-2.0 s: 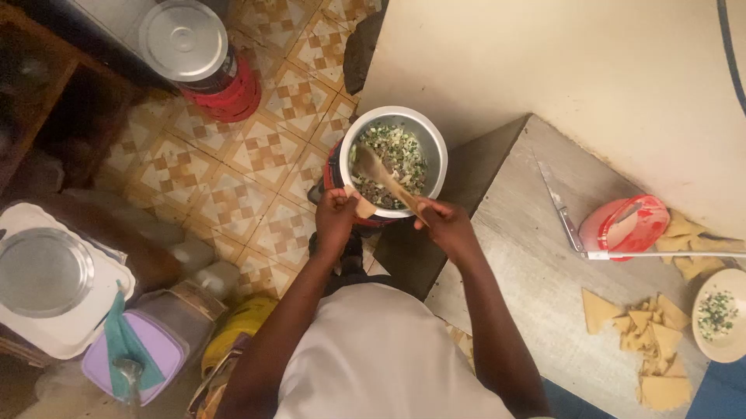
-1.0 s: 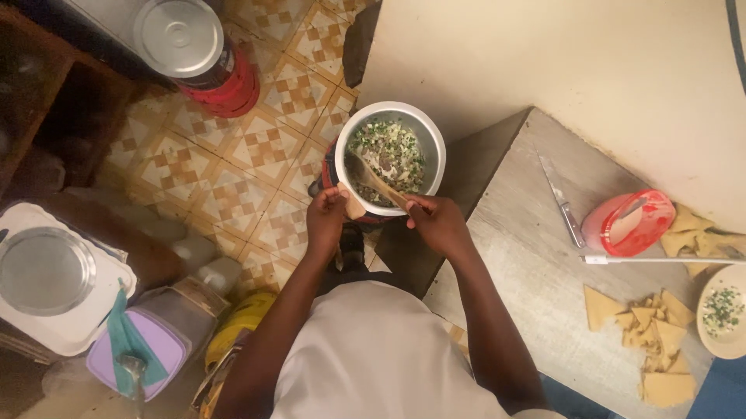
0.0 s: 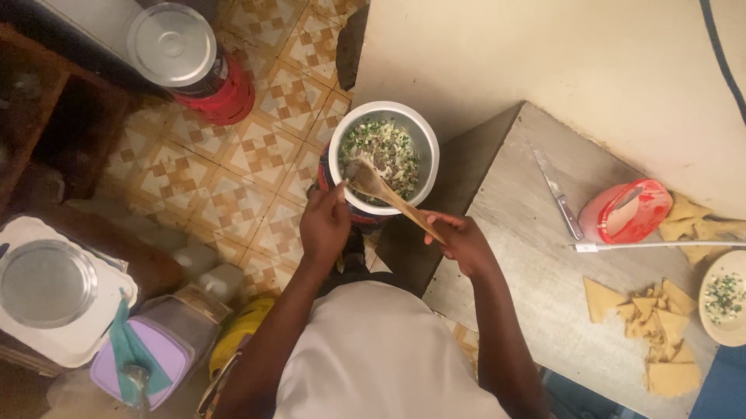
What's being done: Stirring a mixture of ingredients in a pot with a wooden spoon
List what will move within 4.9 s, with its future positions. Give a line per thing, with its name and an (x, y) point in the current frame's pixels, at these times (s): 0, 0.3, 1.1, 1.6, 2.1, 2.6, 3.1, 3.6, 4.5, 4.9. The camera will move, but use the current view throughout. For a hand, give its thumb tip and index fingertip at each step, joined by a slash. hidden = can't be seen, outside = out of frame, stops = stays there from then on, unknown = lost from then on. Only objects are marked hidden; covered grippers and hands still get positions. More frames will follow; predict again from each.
wooden spoon: (394, 200) (397, 205) (478, 214) (402, 180) (401, 184) (394, 185) (404, 199) (411, 208) (452, 192) (419, 193)
small tan piece used as a pot holder: hidden hidden (335, 217) (329, 225) (321, 232) (322, 232) hidden hidden hidden (351, 261)
left hand: (339, 199)/(341, 183) (348, 203)/(349, 182) (326, 207)/(325, 197) (324, 218)/(325, 208) (315, 222)/(316, 214) (317, 220)/(318, 215) (345, 198)/(341, 193) (370, 185)/(370, 176) (433, 257)/(443, 231) (348, 226)/(357, 228)
right hand: (429, 218)/(421, 211) (432, 225)/(423, 217) (514, 260)/(507, 246) (425, 194)/(420, 190) (423, 200)/(414, 193) (424, 198)/(418, 192) (436, 219)/(429, 209) (449, 237)/(441, 224) (479, 228)/(475, 215) (434, 203)/(444, 220)

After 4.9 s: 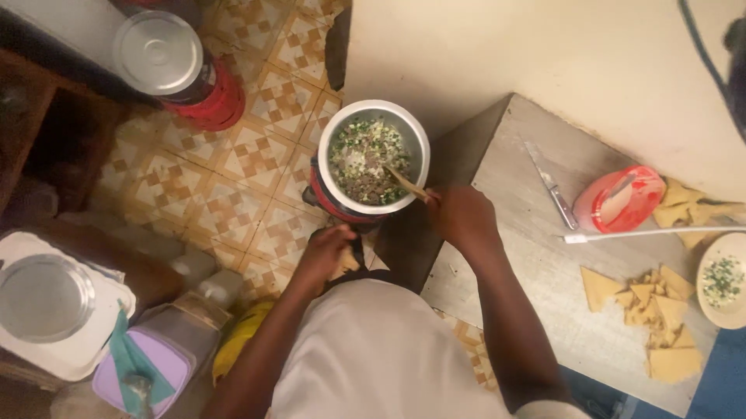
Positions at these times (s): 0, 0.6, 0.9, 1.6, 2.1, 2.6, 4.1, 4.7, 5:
wooden spoon: (410, 186) (408, 173) (404, 180) (399, 149) (390, 163) (396, 196) (365, 179) (365, 187) (374, 181)
small tan piece used as a pot holder: (346, 258) (313, 246) (327, 206) (347, 195) (345, 194) (343, 190) (330, 191) stops
left hand: (342, 224)/(351, 225) (304, 239)/(311, 235) (314, 196)/(314, 188) (339, 187)/(331, 193) (335, 188)/(335, 195) (336, 185)/(334, 189) (326, 182)/(312, 187) stops
right hand: (426, 196)/(436, 213) (423, 192)/(444, 218) (416, 194)/(437, 214) (413, 176)/(410, 165) (413, 186)/(419, 192) (407, 224)/(414, 227) (370, 210)/(373, 229) (375, 216)/(377, 211) (383, 210)/(386, 207)

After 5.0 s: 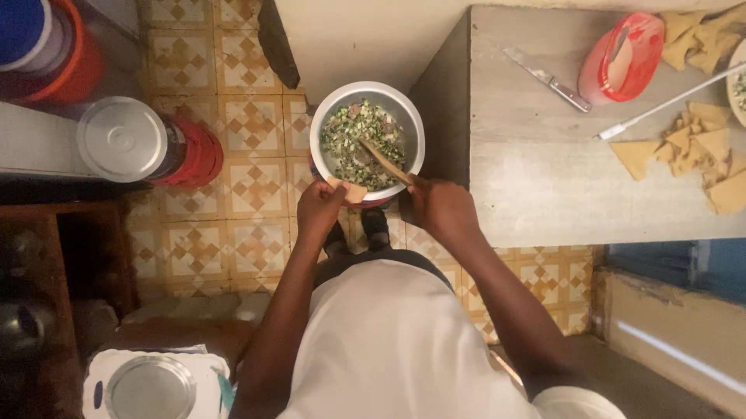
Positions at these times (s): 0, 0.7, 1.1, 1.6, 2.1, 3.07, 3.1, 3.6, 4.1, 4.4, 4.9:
wooden spoon: (390, 166) (394, 167) (405, 159) (404, 159) (403, 154) (402, 146) (403, 146) (404, 151) (401, 151) (382, 148) (389, 184)
right hand: (412, 190)/(412, 185) (414, 189)/(412, 186) (420, 187)/(418, 177) (420, 184)/(421, 177) (415, 180)/(419, 179) (419, 175)/(420, 172) (418, 174)/(419, 170) (416, 171)/(432, 189) (410, 174)/(428, 195) (407, 182)/(406, 168) (414, 207)/(414, 212)

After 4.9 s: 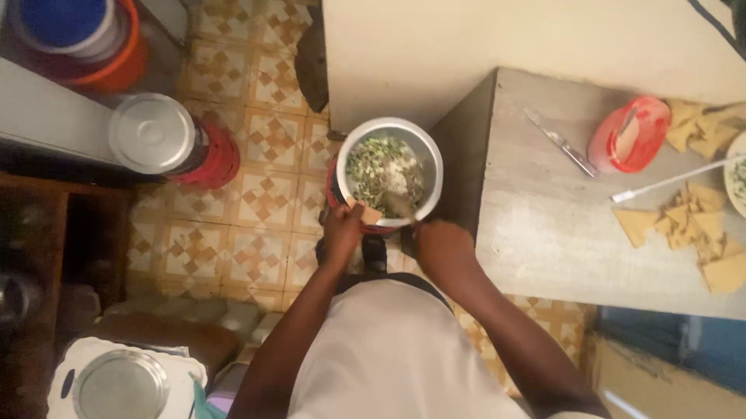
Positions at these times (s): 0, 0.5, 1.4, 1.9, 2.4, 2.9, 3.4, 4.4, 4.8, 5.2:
wooden spoon: (406, 212) (403, 200) (409, 171) (426, 196) (422, 192) (394, 216) (420, 190) (413, 189) (415, 198) (414, 191)
left hand: (360, 204)/(353, 221) (360, 206)/(352, 223) (360, 203)/(341, 203) (357, 201)/(347, 203) (357, 199)/(337, 201) (362, 199)/(339, 201) (360, 200)/(339, 201) (358, 210)/(356, 205) stops
right hand: (426, 237)/(426, 242) (415, 204)/(415, 216) (421, 194)/(424, 199) (435, 194)/(443, 201) (431, 216)/(446, 238) (409, 244)/(414, 247) (423, 217)/(434, 221) (426, 220)/(428, 212) stops

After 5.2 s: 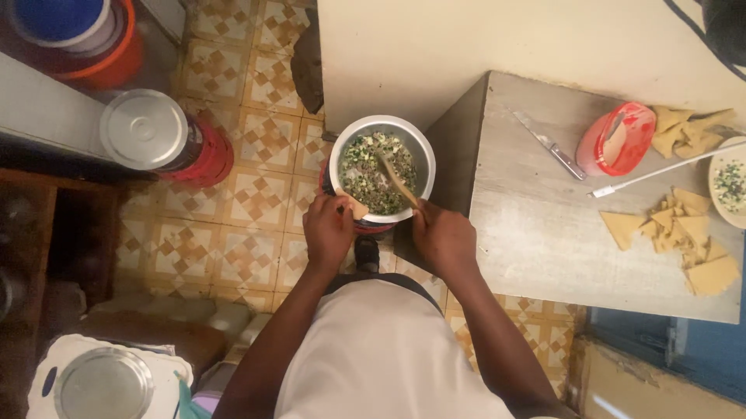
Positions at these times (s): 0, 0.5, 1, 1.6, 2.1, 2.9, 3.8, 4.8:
wooden spoon: (402, 187) (398, 188) (393, 185) (392, 193) (394, 184) (381, 183) (364, 180) (411, 184)
left hand: (350, 208)/(346, 202) (351, 206)/(344, 198) (349, 206)/(331, 194) (351, 206)/(338, 203) (349, 208)/(345, 205) (350, 201)/(342, 207) (346, 193)/(325, 188) (345, 192)/(328, 190)
right hand: (412, 215)/(414, 210) (410, 216)/(413, 209) (403, 213)/(409, 207) (403, 221)/(406, 214) (411, 219)/(408, 206) (399, 210)/(402, 217) (395, 197)/(391, 199) (431, 198)/(428, 204)

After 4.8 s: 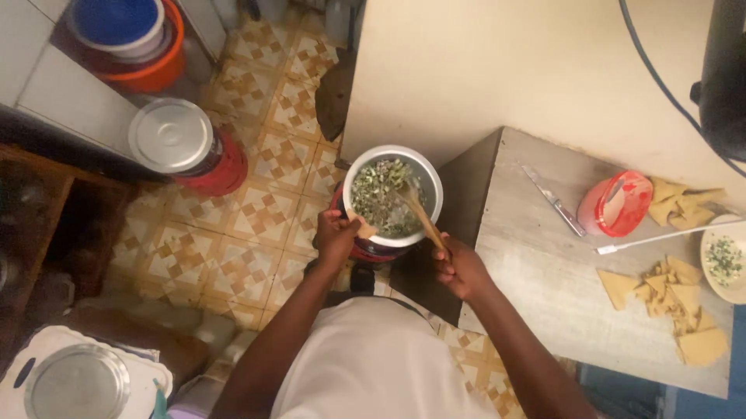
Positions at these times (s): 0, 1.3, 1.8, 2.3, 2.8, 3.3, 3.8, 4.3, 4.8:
wooden spoon: (424, 219) (415, 217) (415, 218) (401, 218) (410, 239) (430, 203) (425, 216) stops
small tan piece used as a pot holder: (364, 228) (372, 239) (373, 239) (373, 240) (374, 240) (371, 233) (359, 216) (360, 208) (359, 210)
left hand: (359, 218)/(343, 214) (367, 230)/(350, 232) (367, 229)/(361, 240) (362, 229)/(359, 243) (364, 230)/(358, 244) (363, 220)/(357, 223) (352, 205)/(343, 203) (357, 196)/(345, 207) (358, 200)/(346, 206)
right hand: (442, 235)/(438, 241) (423, 254)/(420, 227) (432, 248)/(428, 246) (417, 246)/(413, 246) (437, 263)/(436, 261) (438, 224)/(448, 230) (436, 242)/(438, 231) (440, 244)/(443, 242) (432, 245)/(433, 239)

